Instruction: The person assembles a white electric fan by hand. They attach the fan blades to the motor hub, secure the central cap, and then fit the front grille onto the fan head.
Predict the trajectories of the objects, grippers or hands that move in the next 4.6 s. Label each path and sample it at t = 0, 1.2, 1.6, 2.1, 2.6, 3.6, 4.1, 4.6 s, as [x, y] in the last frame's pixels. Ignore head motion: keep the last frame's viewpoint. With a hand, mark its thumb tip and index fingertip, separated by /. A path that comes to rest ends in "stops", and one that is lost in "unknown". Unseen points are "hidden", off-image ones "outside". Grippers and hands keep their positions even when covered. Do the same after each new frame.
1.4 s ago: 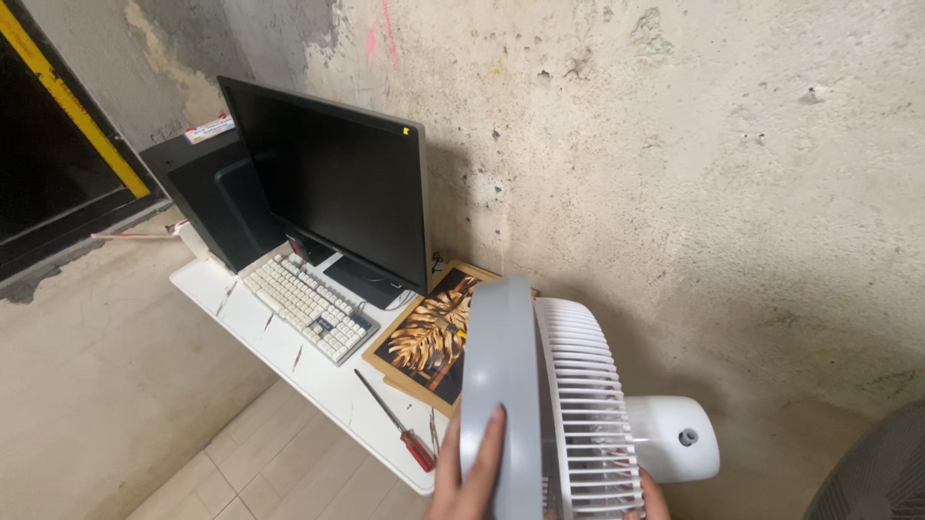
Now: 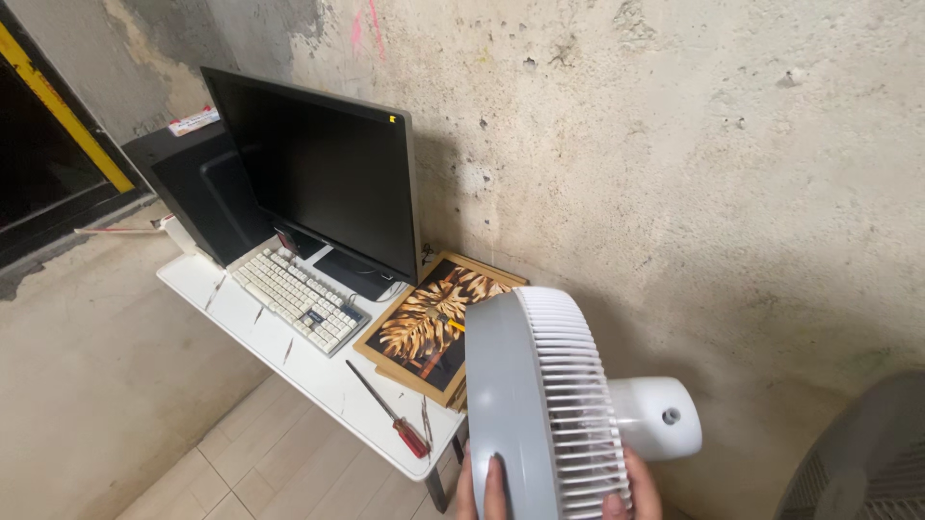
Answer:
gray front fan grille: [509, 412] [506, 454] [518, 499] [475, 471] [458, 444] [485, 434] [488, 421] [492, 422]
left hand: [498, 471]/[485, 445] [566, 498]/[475, 426] [440, 426]/[467, 425] [401, 322]/[437, 314] [441, 285]/[466, 284] [437, 241]/[482, 275] [449, 228]/[491, 267] [452, 229]/[495, 267]
right hand: [615, 490]/[619, 438] outside outside outside outside outside outside outside

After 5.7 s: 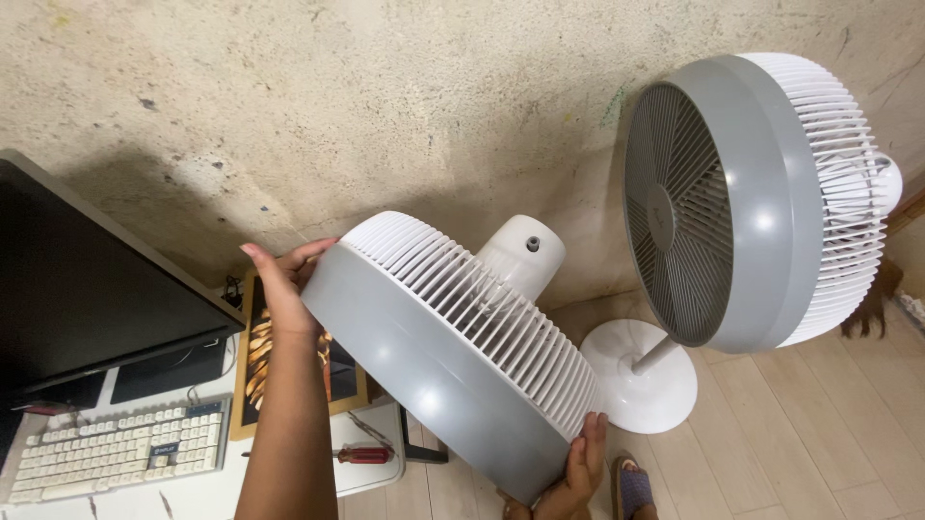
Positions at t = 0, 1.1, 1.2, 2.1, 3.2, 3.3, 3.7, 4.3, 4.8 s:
gray front fan grille: [431, 378] [431, 371] [433, 371] [444, 373] [468, 368] [464, 376] [445, 372] [426, 375] [428, 361]
left hand: [240, 251]/[332, 241] [254, 241]/[334, 237] [258, 240]/[334, 238] [251, 252]/[334, 241] [269, 266]/[329, 255] [275, 278]/[312, 266] [338, 269]/[314, 280] [237, 435]/[231, 431] [309, 447]/[303, 440]
right hand: [514, 474]/[583, 437] [497, 469]/[578, 436] [501, 470]/[580, 438] [516, 463]/[594, 440] [563, 439]/[624, 407] [583, 429]/[626, 394] [459, 463]/[459, 366] [490, 437]/[480, 374] [503, 417]/[493, 358]

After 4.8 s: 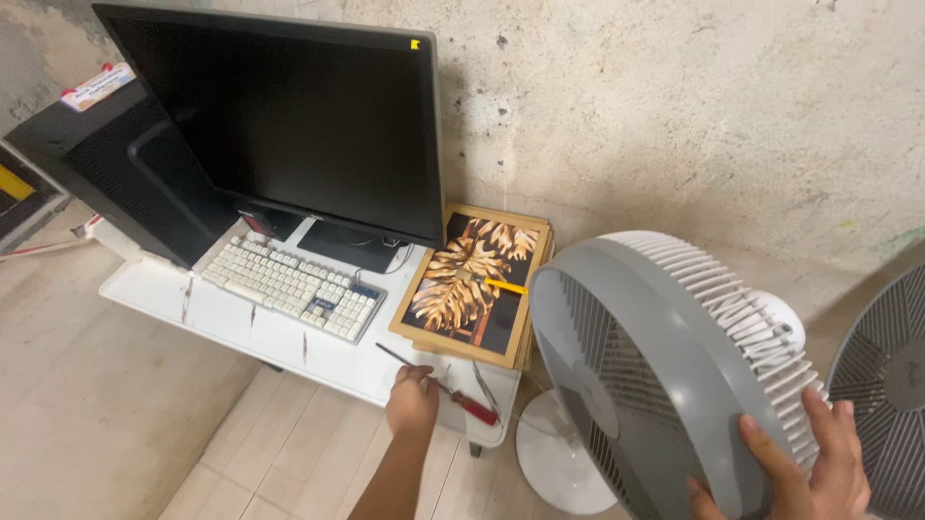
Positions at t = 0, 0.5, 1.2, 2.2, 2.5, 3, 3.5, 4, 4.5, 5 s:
gray front fan grille: [643, 383] [645, 388] [652, 406] [646, 400] stops
red-handled screwdriver: [445, 390] [445, 390] [445, 390] [445, 390] [445, 390] [450, 397] [545, 434] [786, 346] outside outside
small screw: hidden hidden hidden [563, 336] [461, 298] [362, 275] [426, 205] [626, 169] [740, 273] [720, 275]
left hand: [432, 383]/[428, 374] [449, 374]/[449, 366] [447, 363]/[448, 357] [552, 339]/[536, 297] [447, 302]/[435, 268] [345, 279]/[339, 252] [415, 209]/[397, 178] [613, 193]/[572, 173] [733, 281]/[720, 245] [716, 286]/[690, 241]
right hand: [707, 479]/[748, 423] [704, 491]/[758, 435] [700, 506]/[760, 434] [586, 386]/[602, 356] [478, 346]/[493, 339] [483, 427]/[479, 410] [590, 503]/[589, 469] [921, 513]/[899, 442] outside outside

